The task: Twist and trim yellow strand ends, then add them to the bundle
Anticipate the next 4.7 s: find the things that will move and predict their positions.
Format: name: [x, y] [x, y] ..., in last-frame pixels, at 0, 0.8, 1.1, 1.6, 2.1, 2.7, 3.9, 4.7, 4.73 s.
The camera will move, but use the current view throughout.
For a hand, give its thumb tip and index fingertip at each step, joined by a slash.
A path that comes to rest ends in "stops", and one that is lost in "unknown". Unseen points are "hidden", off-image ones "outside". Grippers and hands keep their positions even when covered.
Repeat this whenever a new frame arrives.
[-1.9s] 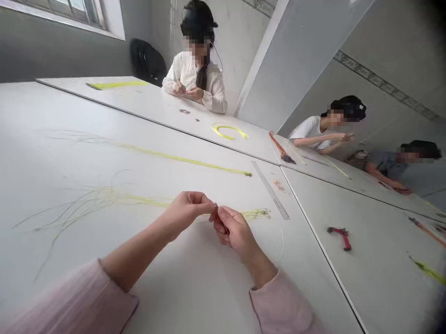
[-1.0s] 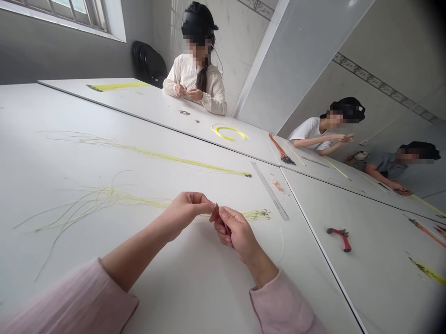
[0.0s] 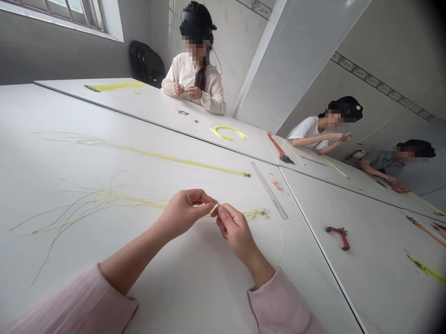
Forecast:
small red-handled thread snips: [222, 216] [221, 219] [222, 219] [232, 208] [224, 221] stops
right hand: [222, 207]/[215, 219] [220, 207]/[214, 221] [221, 206]/[216, 221] [221, 206]/[222, 213] [225, 204]/[211, 218] stops

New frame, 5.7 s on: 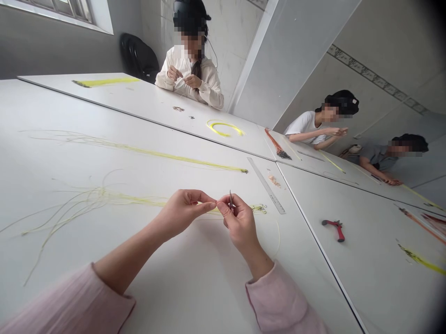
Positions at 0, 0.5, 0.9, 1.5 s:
small red-handled thread snips: [232, 205] [218, 219] [218, 223] [226, 217]
left hand: [217, 205]/[216, 208] [213, 198]/[208, 208] [214, 200]/[207, 210] [216, 199]/[215, 204]
right hand: [220, 203]/[220, 209] [220, 201]/[204, 213] [216, 204]/[206, 217] [224, 198]/[214, 206]

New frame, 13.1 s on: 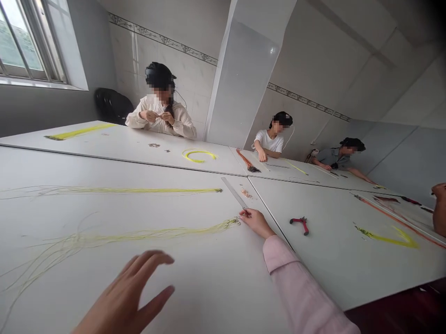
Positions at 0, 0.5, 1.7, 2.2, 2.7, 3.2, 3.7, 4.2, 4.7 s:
small red-handled thread snips: [246, 213] [245, 212] [382, 152] [217, 206] [207, 214] [213, 219] [205, 225] stops
thin yellow strand: [239, 218] [239, 218] [360, 160] [205, 215] [194, 223] [191, 226] stops
left hand: [172, 282]/[176, 257] [184, 247]/[179, 216] [183, 247]/[178, 218] [189, 216]/[193, 207] [191, 223]/[191, 228] [187, 222]/[181, 234] [187, 224]/[184, 237] [193, 228]/[187, 238] [188, 224]/[187, 234]
right hand: [242, 217]/[241, 216] [241, 217]/[241, 219] [367, 158]/[365, 162] [208, 214]/[210, 218] [196, 221]/[199, 227] [200, 220]/[197, 221] [194, 230]/[196, 233] [195, 231]/[198, 234] [190, 230]/[194, 235]

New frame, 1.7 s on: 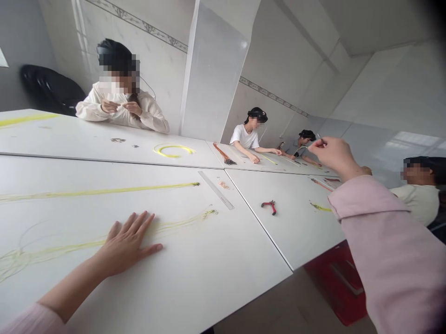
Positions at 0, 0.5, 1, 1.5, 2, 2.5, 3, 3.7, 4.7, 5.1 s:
small red-handled thread snips: [323, 141] [191, 197] [182, 207] [189, 211] [181, 217] [181, 217] [180, 218] [177, 223] [180, 217] [169, 234]
thin yellow strand: [309, 148] [180, 207] [168, 217] [167, 221] [164, 223] [168, 225] [165, 224] [163, 223] [165, 221] [160, 220]
left hand: [159, 243]/[152, 216] [161, 210]/[167, 201] [165, 217]/[166, 223] [161, 217]/[156, 230] [162, 219]/[159, 232] [168, 222]/[162, 233] [162, 219]/[162, 229] [164, 219]/[163, 229] [161, 219]/[162, 229] [159, 218]/[155, 227]
right hand: [313, 146]/[312, 149] [183, 205]/[185, 210] [170, 215]/[175, 220] [175, 213]/[173, 214] [170, 224]/[172, 227] [170, 225]/[174, 227] [165, 224]/[170, 228] [162, 225]/[167, 231] [170, 218]/[169, 224] [166, 222]/[163, 237]

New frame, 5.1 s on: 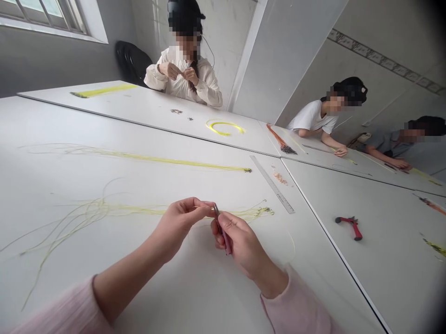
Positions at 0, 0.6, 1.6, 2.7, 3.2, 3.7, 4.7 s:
small red-handled thread snips: [222, 229] [219, 237] [220, 239] stops

